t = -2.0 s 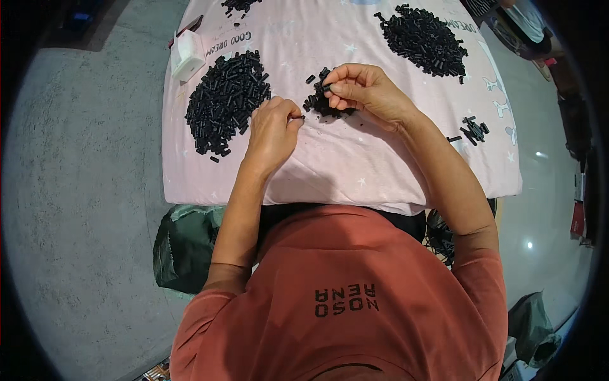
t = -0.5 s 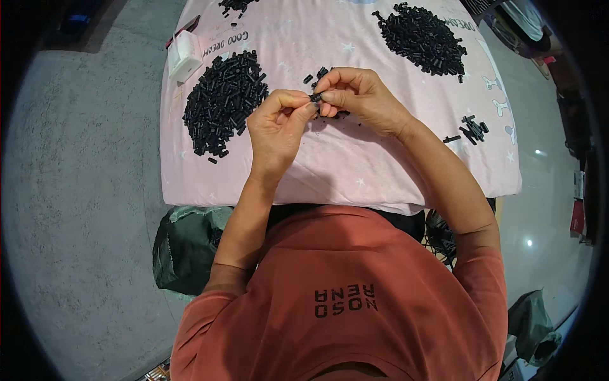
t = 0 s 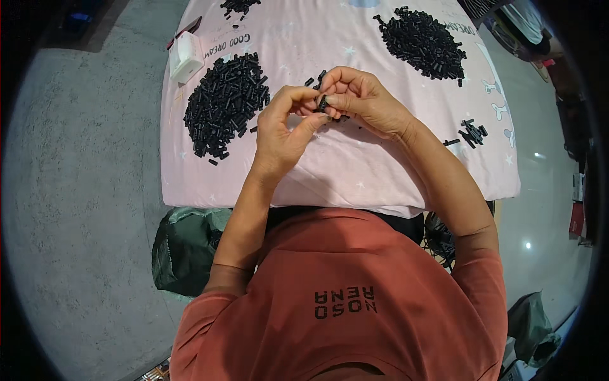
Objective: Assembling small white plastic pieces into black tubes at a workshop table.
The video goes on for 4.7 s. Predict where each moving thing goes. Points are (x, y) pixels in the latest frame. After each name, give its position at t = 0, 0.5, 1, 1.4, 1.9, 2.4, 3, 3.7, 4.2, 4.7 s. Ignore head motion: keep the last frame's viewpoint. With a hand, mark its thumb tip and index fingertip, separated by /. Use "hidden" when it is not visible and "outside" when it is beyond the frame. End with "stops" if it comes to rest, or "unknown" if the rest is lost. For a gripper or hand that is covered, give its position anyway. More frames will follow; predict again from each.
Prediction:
black plastic tube: hidden hidden hidden hidden hidden (309, 84) (323, 93) (335, 80) (327, 82) (321, 94)
left hand: (321, 114)/(316, 98) (329, 121)/(332, 98) (333, 122)/(328, 106) (307, 107)/(302, 94) (268, 91)/(267, 82) (305, 88)/(303, 80) (311, 100)/(308, 95) (277, 123)/(277, 120) (288, 116)/(288, 114) (285, 114)/(289, 110)
right hand: (328, 97)/(321, 93) (329, 101)/(323, 92) (328, 108)/(322, 99) (335, 85)/(328, 81) (364, 54)/(361, 51) (346, 66)/(342, 64) (328, 90)/(323, 89) (340, 78)/(329, 75) (332, 84)/(321, 80) (326, 94)/(315, 90)

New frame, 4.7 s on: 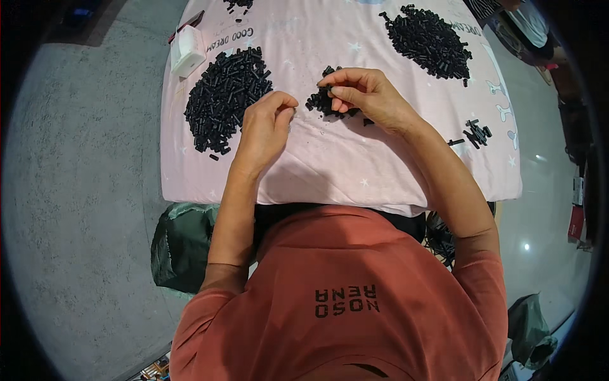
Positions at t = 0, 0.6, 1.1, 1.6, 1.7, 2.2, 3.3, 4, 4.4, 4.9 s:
black plastic tube: (326, 90) (324, 100) (324, 100) (327, 93) (333, 82) (340, 72) (328, 91) stops
small black plastic insert: hidden hidden hidden hidden hidden (310, 107) (320, 95) (318, 98) (319, 96) hidden
left hand: (289, 110)/(293, 106) (315, 108)/(313, 103) (316, 109)/(313, 105) (314, 98)/(313, 94) (305, 99)/(306, 95) (310, 114)/(304, 106) (316, 100)/(317, 93) (314, 103)/(314, 98) (316, 101)/(314, 95) (322, 107)/(318, 97)
right hand: (331, 90)/(320, 86) (330, 95)/(323, 97) (331, 97)/(320, 96) (334, 90)/(323, 90) (339, 80)/(329, 79) (344, 70)/(336, 69) (334, 87)/(325, 88) (332, 89)/(321, 91) stops

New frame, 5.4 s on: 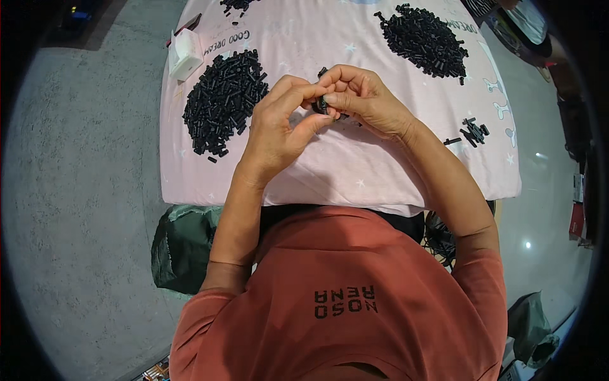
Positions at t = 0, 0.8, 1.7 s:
left hand: (324, 119)/(325, 92) (321, 110)/(319, 95) (357, 123)/(358, 117)
right hand: (326, 95)/(316, 90) (325, 96)/(317, 96) (378, 43)/(368, 40)

